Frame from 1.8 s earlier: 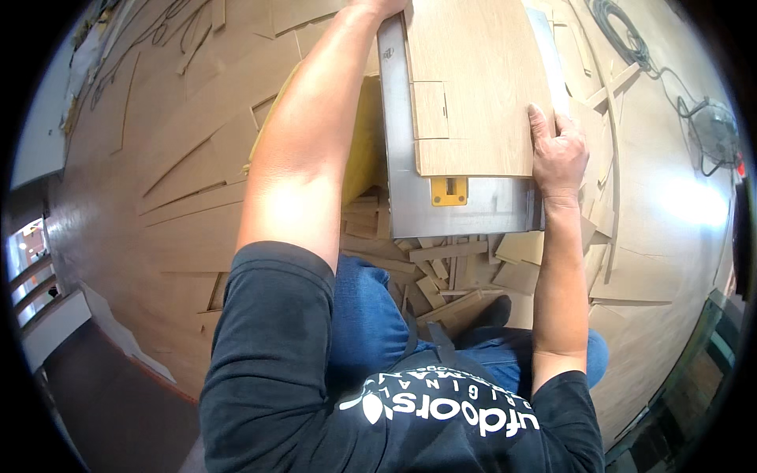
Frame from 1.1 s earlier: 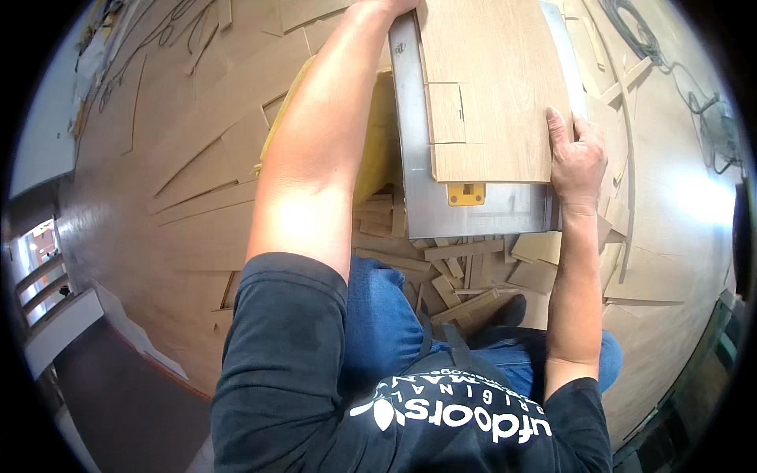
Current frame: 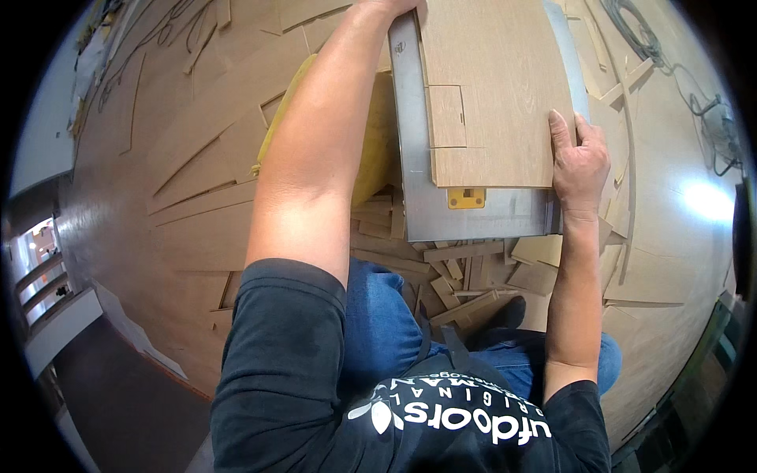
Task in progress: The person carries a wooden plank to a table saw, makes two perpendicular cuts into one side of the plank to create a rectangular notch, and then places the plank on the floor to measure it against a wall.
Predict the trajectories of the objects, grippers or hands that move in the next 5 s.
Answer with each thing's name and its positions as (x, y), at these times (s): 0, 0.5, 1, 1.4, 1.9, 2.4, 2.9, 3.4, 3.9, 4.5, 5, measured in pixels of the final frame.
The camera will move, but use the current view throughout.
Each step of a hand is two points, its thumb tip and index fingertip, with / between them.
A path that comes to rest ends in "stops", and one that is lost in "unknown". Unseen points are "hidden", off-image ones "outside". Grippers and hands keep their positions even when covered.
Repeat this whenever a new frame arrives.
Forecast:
light wooden floor plank with notch: (493, 83) (488, 79) (484, 71) (486, 67) (489, 69) (481, 67) (483, 67) (489, 69) (494, 73) (486, 69) (492, 68)

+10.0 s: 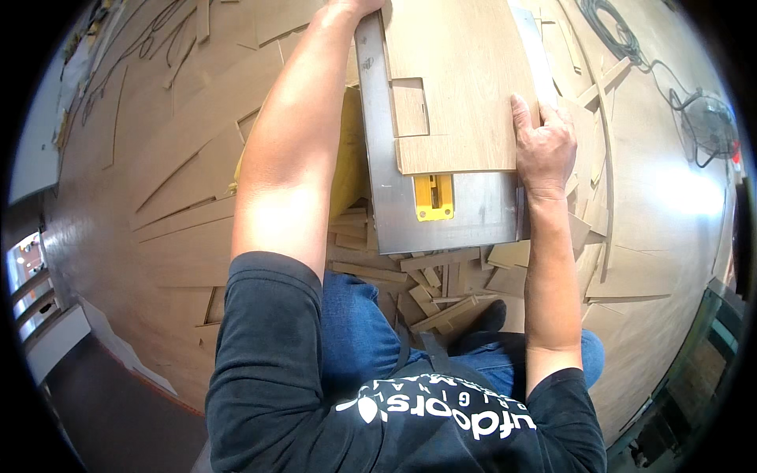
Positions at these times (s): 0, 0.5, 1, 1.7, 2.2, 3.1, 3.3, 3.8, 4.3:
light wooden floor plank with notch: (453, 73) (455, 71) (452, 74) (455, 75) (455, 74) (439, 61) (454, 43) (455, 28) (443, 34)
right hand: (511, 100)/(540, 104) (513, 103)/(541, 104) (513, 103)/(538, 105) (515, 103)/(542, 108) (514, 105)/(541, 109) (515, 102)/(539, 103) (531, 98)/(546, 105) outside (485, 3)/(486, 12)

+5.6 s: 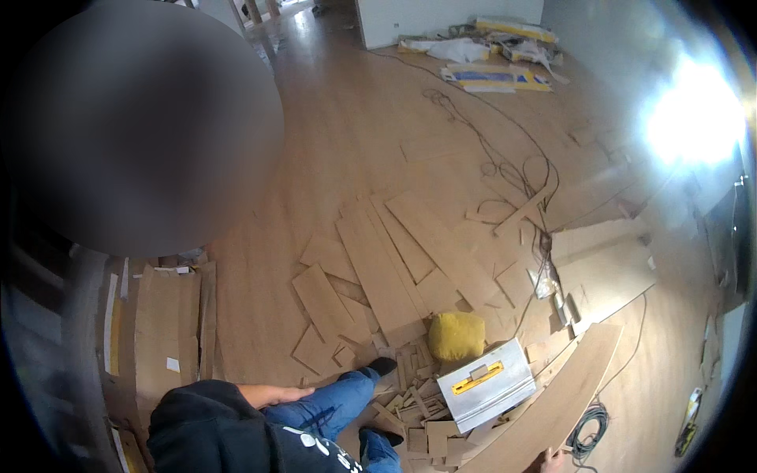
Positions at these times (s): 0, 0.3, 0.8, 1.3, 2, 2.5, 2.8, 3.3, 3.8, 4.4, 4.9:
light wooden floor plank with notch: (554, 410) (527, 427) outside hidden hidden outside outside hidden hidden (64, 393) (61, 374)
left hand: (313, 387)/(312, 389) (426, 347)/(425, 360) (409, 429)/(402, 432) unknown
right hand: (538, 444)/(540, 440) outside outside unknown

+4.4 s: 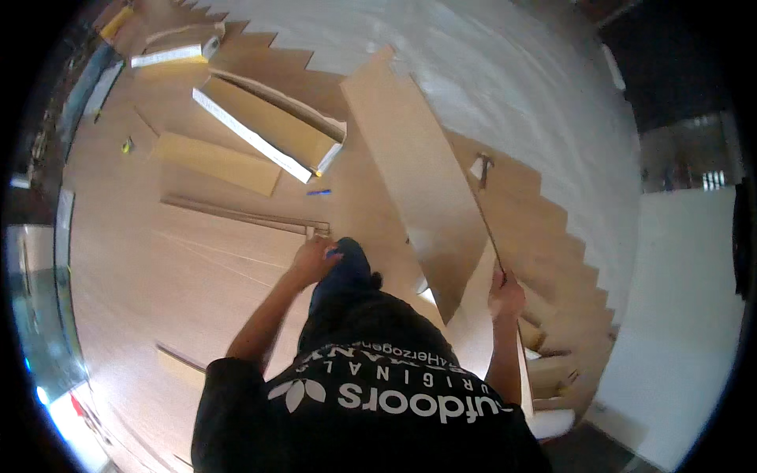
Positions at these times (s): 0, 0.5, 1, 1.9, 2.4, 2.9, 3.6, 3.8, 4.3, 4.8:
light wooden floor plank with notch: (452, 242) (504, 150) (490, 105) (431, 103) (423, 96) (417, 101) (401, 105) (402, 106) (401, 106) (409, 109)
left hand: (344, 269)/(338, 259) (408, 155)/(398, 163) (443, 130)/(439, 140) (352, 88)/(350, 86) (353, 86)/(351, 85) (330, 102)/(326, 104) (372, 102)/(374, 110) (373, 103)/(374, 112) (374, 105)/(374, 113) (407, 90)/(404, 89)
right hand: (493, 281)/(499, 289) (538, 159)/(542, 173) (515, 102)/(521, 112) (474, 102)/(480, 107) (467, 107)/(471, 113) (462, 105)/(468, 110) (451, 105)/(456, 109) stops

